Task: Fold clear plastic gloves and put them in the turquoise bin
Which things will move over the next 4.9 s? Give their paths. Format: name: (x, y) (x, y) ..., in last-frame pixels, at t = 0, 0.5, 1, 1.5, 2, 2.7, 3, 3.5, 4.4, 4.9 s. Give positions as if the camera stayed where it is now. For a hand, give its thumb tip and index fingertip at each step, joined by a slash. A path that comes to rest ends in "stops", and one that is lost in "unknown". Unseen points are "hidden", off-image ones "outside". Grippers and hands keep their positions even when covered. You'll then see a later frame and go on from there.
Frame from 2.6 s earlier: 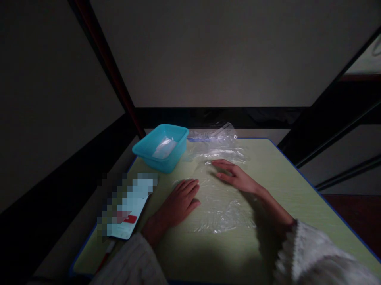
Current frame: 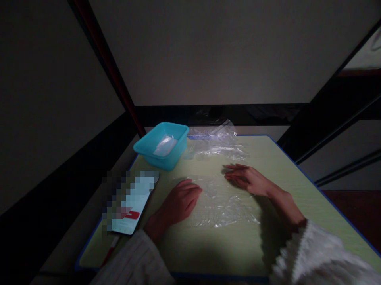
clear plastic glove: (215, 198) (218, 199) (222, 203) (227, 205) (223, 206) (214, 205) (215, 207) (211, 207) (210, 201) (211, 204)
left hand: (197, 195)/(205, 193) (198, 202)/(205, 203) (206, 212)/(213, 214) (218, 233)/(225, 219) (202, 205)/(208, 205) (190, 214)/(197, 211) (199, 232)/(207, 225) (190, 188)/(203, 177) (187, 186)/(194, 175) (189, 187)/(192, 173)
right hand: (232, 179)/(223, 179) (229, 176)/(221, 174) (227, 176)/(219, 173) (224, 178)/(213, 170) (219, 182)/(209, 180) (220, 180)/(211, 172) (220, 180)/(209, 171) (229, 179)/(220, 173) (229, 177)/(223, 168) (219, 223)/(207, 178)

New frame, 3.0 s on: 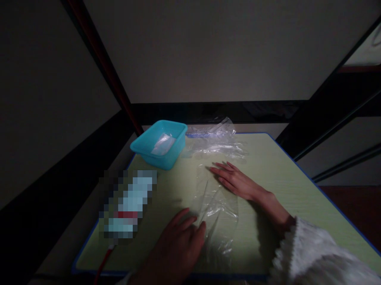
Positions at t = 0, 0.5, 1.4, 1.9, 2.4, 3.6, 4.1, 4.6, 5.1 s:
clear plastic glove: (214, 206) (210, 206) (209, 200) (211, 203) (212, 203) (214, 205) (216, 206) (216, 211) (215, 210)
left hand: (199, 232)/(206, 224) (189, 187)/(202, 175) (186, 185)/(193, 174) (188, 186)/(191, 172) (191, 188)/(195, 176) (204, 208)/(210, 186) (210, 239)/(217, 203) (205, 229)/(212, 197) (193, 220)/(200, 199)
right hand: (219, 179)/(208, 169) (229, 177)/(219, 171) (229, 176)/(222, 166) (218, 222)/(206, 176) (221, 207)/(215, 169) (222, 208)/(214, 173) (239, 234)/(222, 197) (251, 264)/(247, 254) (255, 253)/(249, 261)

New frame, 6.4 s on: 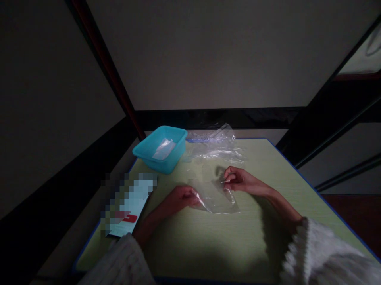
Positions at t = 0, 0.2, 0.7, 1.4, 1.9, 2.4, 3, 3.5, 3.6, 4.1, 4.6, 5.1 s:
clear plastic glove: (211, 192) (211, 192) (210, 186) (210, 184) (209, 185) (210, 184) (209, 182) (209, 180) (209, 180) stops
left hand: (201, 200)/(198, 200) (202, 197)/(197, 200) (197, 190)/(192, 196) (194, 188)/(193, 192) (194, 188)/(193, 191) (195, 187)/(193, 190) (194, 188)/(192, 190) (194, 188)/(193, 190) (194, 188)/(193, 190) (194, 189)/(190, 181) (192, 192)/(188, 181) (194, 193)/(189, 181)
right hand: (224, 188)/(226, 180) (226, 191)/(226, 181) (225, 176)/(226, 170) (225, 186)/(227, 173) (233, 198)/(233, 185) (228, 175)/(229, 176) (223, 171)/(223, 173) (224, 168)/(224, 170) (224, 167)/(224, 169) (224, 167)/(223, 168) (225, 166)/(223, 167) (221, 169)/(221, 164)

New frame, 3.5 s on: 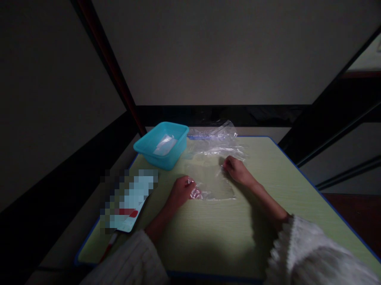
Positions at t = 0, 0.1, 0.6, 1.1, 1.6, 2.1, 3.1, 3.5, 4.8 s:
left hand: (195, 184)/(194, 187) (195, 184)/(194, 186) (195, 185)/(191, 177) (193, 189)/(190, 177) (195, 189)/(190, 177) (200, 184)/(193, 177) (202, 182)/(194, 176) (202, 185)/(191, 175) (202, 184)/(195, 177)
right hand: (225, 165)/(225, 167) (226, 165)/(225, 167) (226, 164)/(225, 165) (226, 164)/(224, 164) (222, 166)/(222, 161) stops

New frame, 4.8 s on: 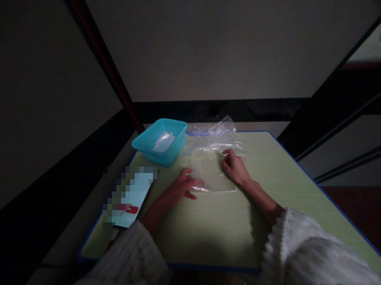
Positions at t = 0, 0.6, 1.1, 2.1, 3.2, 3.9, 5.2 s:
clear plastic glove: (210, 170) (210, 170) (209, 170) (208, 174) (209, 176) (212, 174) (212, 197)
left hand: (201, 180)/(194, 173) (193, 185)/(186, 171) (191, 185)/(190, 170) (207, 192)/(202, 174) (203, 197)/(204, 178) (197, 187)/(203, 184) (195, 181)/(191, 185)
right hand: (224, 162)/(221, 155) (224, 161)/(221, 154) (224, 161)/(221, 154) (226, 169)/(221, 157) (227, 194)/(219, 191) (232, 181)/(226, 181) (226, 180)/(228, 181)

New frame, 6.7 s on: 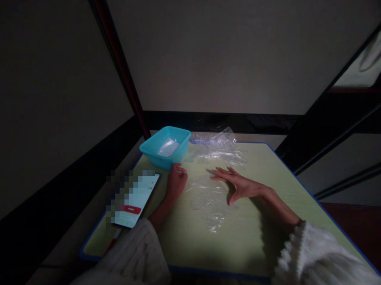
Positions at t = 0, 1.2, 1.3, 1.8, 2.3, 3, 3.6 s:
clear plastic glove: (210, 198) (212, 195) (211, 194) (210, 192) (211, 191) (210, 188) (210, 187)
left hand: (185, 174)/(182, 166) (195, 189)/(193, 174) (190, 184)/(191, 173) (192, 185)/(196, 171) (209, 206)/(221, 195) (213, 210)/(221, 196) (213, 205)/(217, 196)
right hand: (227, 207)/(210, 177) (229, 207)/(220, 172) (229, 201)/(221, 179) (230, 211)/(234, 215) (236, 210)/(237, 219) (236, 203)/(230, 206) (228, 200)/(229, 204)

